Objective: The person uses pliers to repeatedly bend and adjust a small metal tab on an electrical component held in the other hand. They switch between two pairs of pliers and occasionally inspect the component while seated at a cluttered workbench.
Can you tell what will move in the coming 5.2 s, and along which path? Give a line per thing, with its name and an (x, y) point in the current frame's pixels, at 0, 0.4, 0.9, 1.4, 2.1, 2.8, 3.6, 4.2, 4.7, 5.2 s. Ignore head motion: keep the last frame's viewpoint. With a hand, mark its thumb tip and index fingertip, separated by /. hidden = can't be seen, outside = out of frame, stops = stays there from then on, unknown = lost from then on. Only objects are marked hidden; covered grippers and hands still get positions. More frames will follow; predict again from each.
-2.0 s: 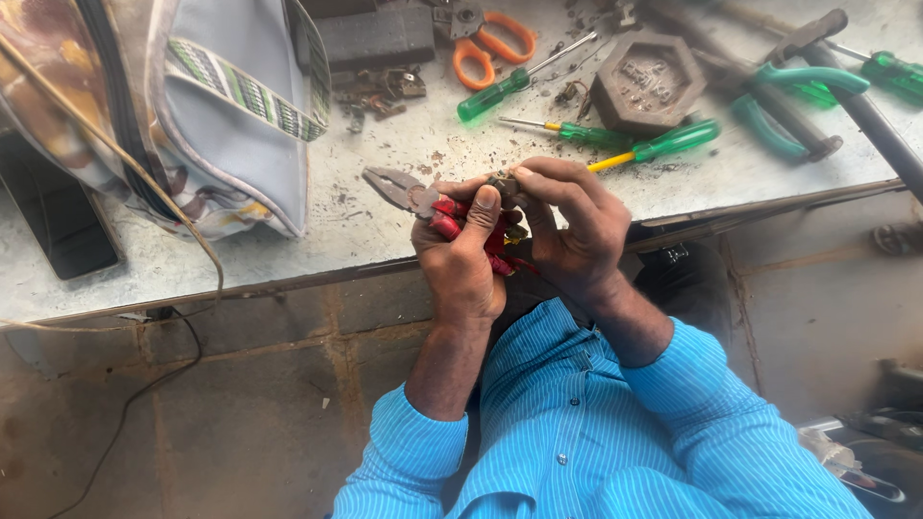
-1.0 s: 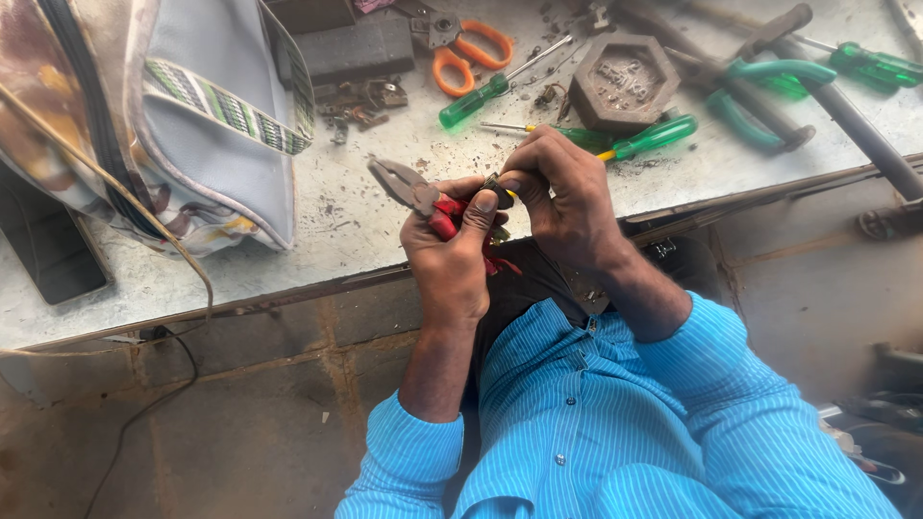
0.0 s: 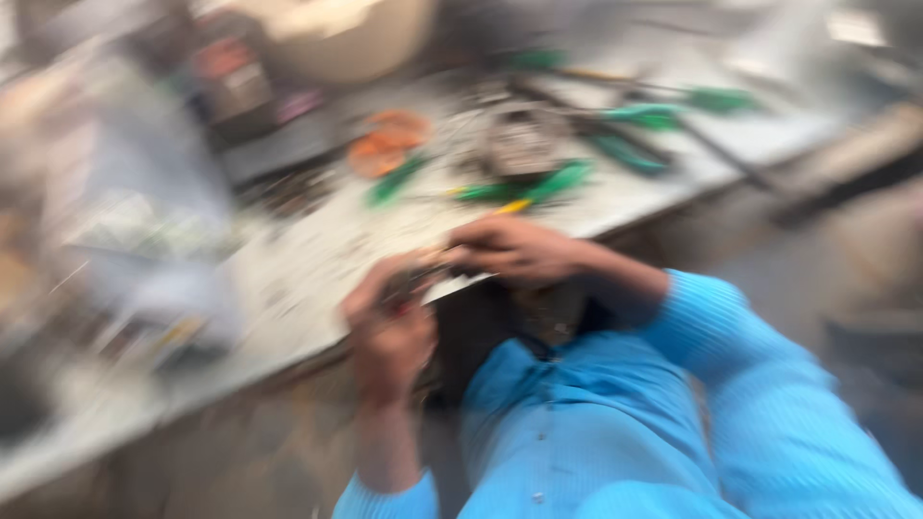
red-handled pliers: (404, 291) (369, 291) (345, 279) (351, 279) (324, 279) (240, 344) (348, 279) (395, 284) (409, 289) (423, 289)
small black electrical component: (437, 262) (429, 259) (419, 266) (424, 266) (367, 247) (292, 288) (391, 259) (469, 278) (465, 274) (460, 269)
left hand: (423, 272)/(425, 258) (418, 273)/(407, 263) (403, 263)/(396, 261) (406, 268)/(397, 258) (365, 254)/(353, 248) (302, 295)/(281, 288) (393, 267)/(384, 253) (437, 284)/(442, 278) (459, 290)/(457, 283) (466, 303)/(459, 289)
right hand: (451, 260)/(453, 269) (446, 271)/(442, 260) (442, 270)/(427, 256) (441, 270)/(439, 256) (491, 237)/(487, 234) (373, 211)/(378, 206) (477, 275)/(471, 227) (523, 296)/(516, 276) (524, 295)/(521, 263) (534, 292)/(522, 273)

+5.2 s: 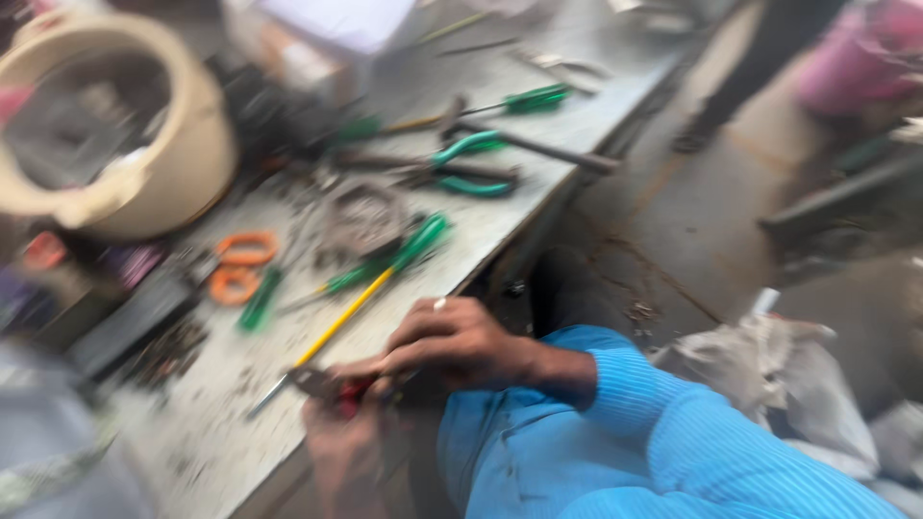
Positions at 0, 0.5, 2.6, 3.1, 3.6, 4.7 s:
red-handled pliers: (335, 389) (303, 393) hidden (310, 358) (319, 373) (364, 219)
small black electrical component: (352, 364) (346, 363) (328, 325) stops
left hand: (384, 383)/(373, 372) (352, 364)/(343, 361) (318, 363)/(285, 329) (353, 381)/(320, 341) (354, 392)/(316, 345) (387, 239)/(341, 195)
right hand: (417, 367)/(387, 364) (444, 254)/(430, 242) unknown

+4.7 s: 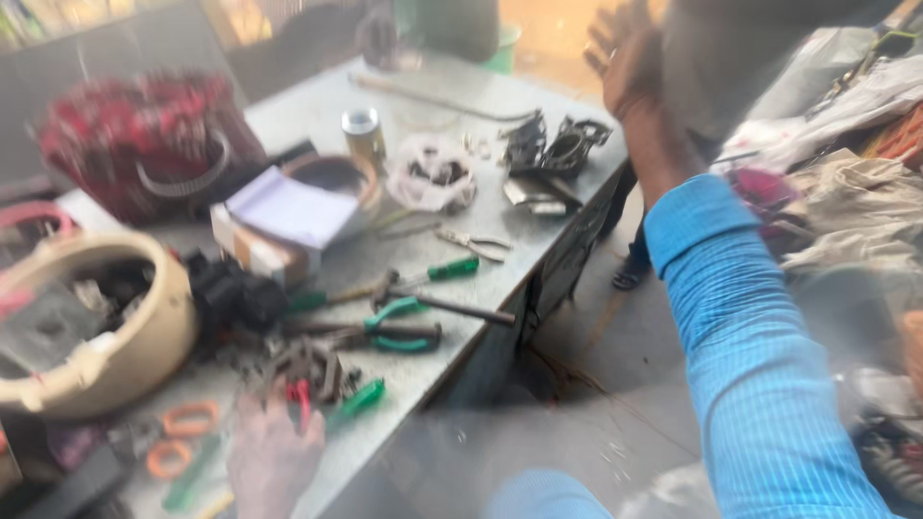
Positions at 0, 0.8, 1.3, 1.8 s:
left hand: (319, 411)/(278, 372) (380, 452)/(349, 425) outside outside
right hand: outside (525, 290)/(489, 302) (469, 473)/(397, 473) outside

